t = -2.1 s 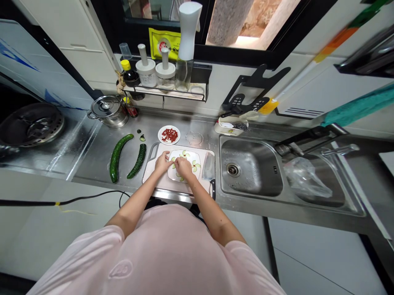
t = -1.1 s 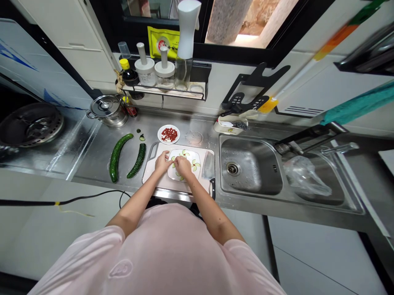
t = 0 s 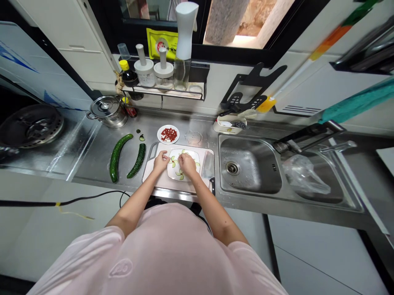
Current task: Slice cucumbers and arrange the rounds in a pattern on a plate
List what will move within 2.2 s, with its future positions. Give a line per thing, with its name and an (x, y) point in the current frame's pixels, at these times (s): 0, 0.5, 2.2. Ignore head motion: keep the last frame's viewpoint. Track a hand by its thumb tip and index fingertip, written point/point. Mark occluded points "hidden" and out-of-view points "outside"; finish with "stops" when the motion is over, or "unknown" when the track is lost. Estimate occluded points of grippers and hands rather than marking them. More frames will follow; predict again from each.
left hand: (169, 158)/(167, 152) (166, 161)/(165, 156) (168, 172)/(166, 163)
right hand: (180, 158)/(179, 159) (201, 166)/(201, 164) (198, 174)/(201, 172)

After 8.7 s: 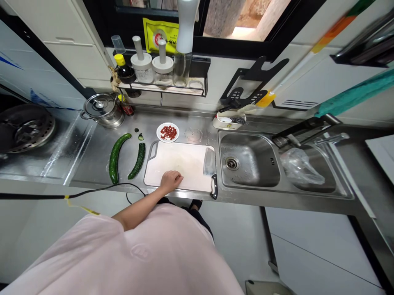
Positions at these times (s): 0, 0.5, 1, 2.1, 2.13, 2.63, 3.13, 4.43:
empty white plate: hidden hidden (312, 270) (218, 161) (217, 160) (201, 144) (197, 137) (194, 134)
left hand: (182, 177)/(180, 178) (182, 177)/(180, 178) (182, 176)/(180, 178) (200, 162)/(199, 162) (200, 162)/(199, 160) (188, 150)/(186, 146) (185, 144)/(183, 141) (182, 144)/(181, 138)

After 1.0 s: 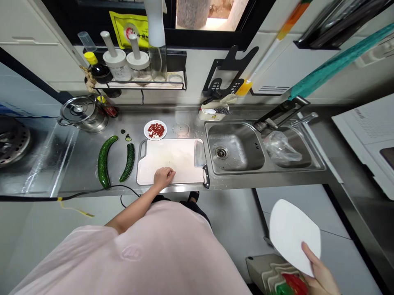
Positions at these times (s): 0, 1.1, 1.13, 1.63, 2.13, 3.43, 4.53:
empty white plate: (295, 236) (206, 152) (205, 152) (188, 138) (184, 132) (182, 129) (181, 129)
left hand: (174, 172)/(173, 174) (189, 156)/(189, 155) (189, 155)/(188, 154) (177, 145)/(175, 142) (173, 140)/(172, 137) (171, 141)/(169, 135) (170, 140)/(169, 136)
right hand: (295, 237)/(294, 233) (215, 155)/(214, 152) (213, 154)/(212, 151) (198, 145)/(200, 140) (193, 137)/(195, 133) stops

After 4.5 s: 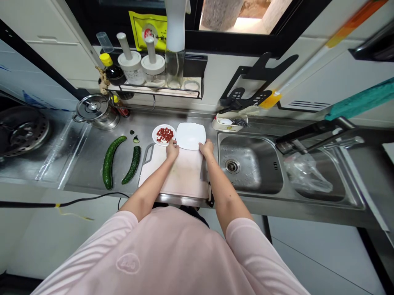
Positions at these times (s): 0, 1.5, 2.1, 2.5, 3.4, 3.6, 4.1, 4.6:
shorter dark cucumber: (134, 166) (134, 166) (133, 165) (134, 166) (162, 173) stops
black-handled kitchen knife: (206, 175) (207, 173) (208, 174) (208, 174) (207, 174) (208, 174) (208, 175) (194, 176)
left hand: (177, 146)/(177, 142) (145, 154)/(142, 150) (140, 159)/(132, 154) (141, 160)/(134, 153) (170, 176)/(175, 167) (169, 177)/(175, 168) (169, 177)/(174, 168) (177, 173)/(179, 170)
right hand: (200, 144)/(205, 141) (209, 181)/(214, 177) (208, 182)/(214, 174) (208, 182)/(214, 174) (208, 182)/(214, 173) (208, 182)/(214, 174) (210, 184)/(211, 180) (198, 182)/(198, 183)

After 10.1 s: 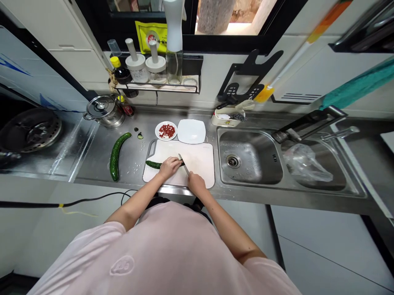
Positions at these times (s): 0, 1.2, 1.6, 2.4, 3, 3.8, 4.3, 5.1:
black-handled kitchen knife: (186, 167) (186, 168) (182, 160) (185, 167) (182, 159) (186, 168) (186, 169) (185, 165)
right hand: (191, 178)/(190, 177) (191, 179)/(190, 178) (188, 171)/(186, 170) (191, 178)/(190, 177) (187, 169)/(186, 168) (192, 180)/(191, 179) (192, 181)/(191, 180) (190, 176)/(189, 175)

